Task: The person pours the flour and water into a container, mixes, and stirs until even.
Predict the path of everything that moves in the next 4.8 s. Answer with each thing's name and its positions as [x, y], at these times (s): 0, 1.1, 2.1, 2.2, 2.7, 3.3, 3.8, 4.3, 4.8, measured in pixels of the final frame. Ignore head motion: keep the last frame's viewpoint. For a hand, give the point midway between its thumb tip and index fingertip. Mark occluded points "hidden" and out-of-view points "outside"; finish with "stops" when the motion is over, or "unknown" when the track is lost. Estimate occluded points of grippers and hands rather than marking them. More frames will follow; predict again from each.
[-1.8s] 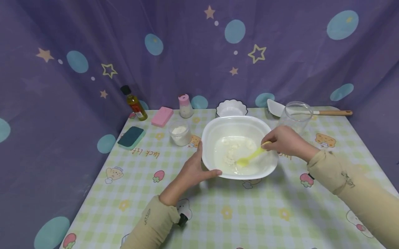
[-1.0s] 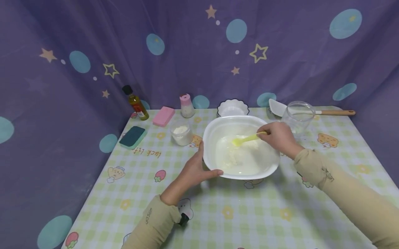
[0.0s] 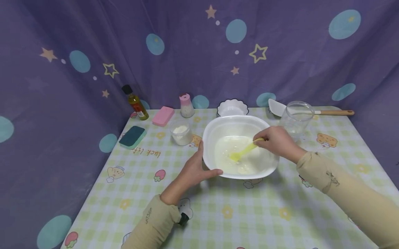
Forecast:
yellow plastic spoon: [246, 150] [247, 146] [263, 140] [263, 145] [246, 159] [237, 142] [254, 138] [260, 149] [247, 148]
right hand: [250, 142] [251, 142] [266, 132] [267, 135] [252, 150] [243, 140] [258, 135] [264, 142] [253, 143]

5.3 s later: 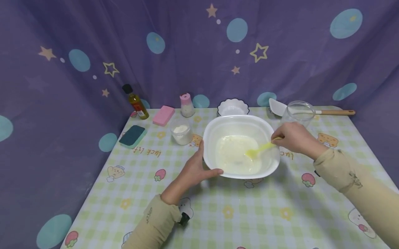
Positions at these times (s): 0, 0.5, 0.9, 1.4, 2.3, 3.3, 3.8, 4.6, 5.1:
yellow plastic spoon: [262, 148] [254, 161] [238, 155] [240, 141] [266, 147] [252, 138] [269, 146] [240, 154] [250, 139]
right hand: [267, 143] [259, 153] [245, 149] [246, 137] [268, 139] [257, 134] [270, 139] [248, 150] [254, 136]

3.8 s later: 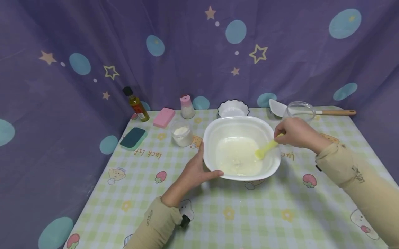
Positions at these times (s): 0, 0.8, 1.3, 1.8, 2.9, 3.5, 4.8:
yellow plastic spoon: [269, 147] [240, 155] [250, 140] [266, 144] [251, 141] [265, 149] [263, 146]
right hand: [270, 140] [248, 151] [254, 137] [266, 138] [255, 139] [267, 143] [265, 141]

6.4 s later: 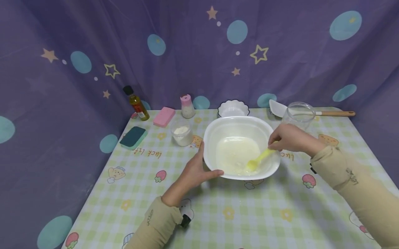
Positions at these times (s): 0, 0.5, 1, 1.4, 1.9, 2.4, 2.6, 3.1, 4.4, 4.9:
yellow plastic spoon: [261, 157] [239, 154] [243, 140] [256, 141] [244, 153] [242, 142] [248, 139] [264, 139] [241, 144] [260, 139]
right hand: [264, 148] [244, 150] [248, 137] [258, 137] [248, 149] [247, 139] [254, 136] [268, 135] [247, 141] [264, 134]

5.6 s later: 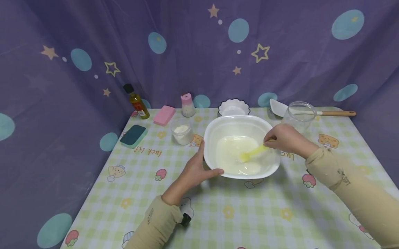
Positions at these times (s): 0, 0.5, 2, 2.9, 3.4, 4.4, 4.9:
yellow plastic spoon: [256, 151] [255, 143] [261, 159] [241, 139] [261, 139] [242, 158] [238, 145]
right hand: [260, 145] [261, 139] [262, 150] [247, 138] [264, 136] [247, 153] [244, 143]

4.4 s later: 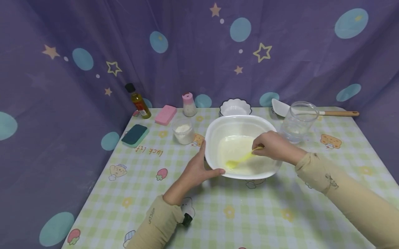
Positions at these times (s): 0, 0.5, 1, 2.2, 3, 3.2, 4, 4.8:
yellow plastic spoon: [244, 158] [239, 145] [256, 134] [245, 159] [255, 140] [260, 140] [254, 160] [252, 139]
right hand: [249, 154] [246, 143] [260, 131] [250, 154] [259, 138] [264, 138] [260, 153] [258, 137]

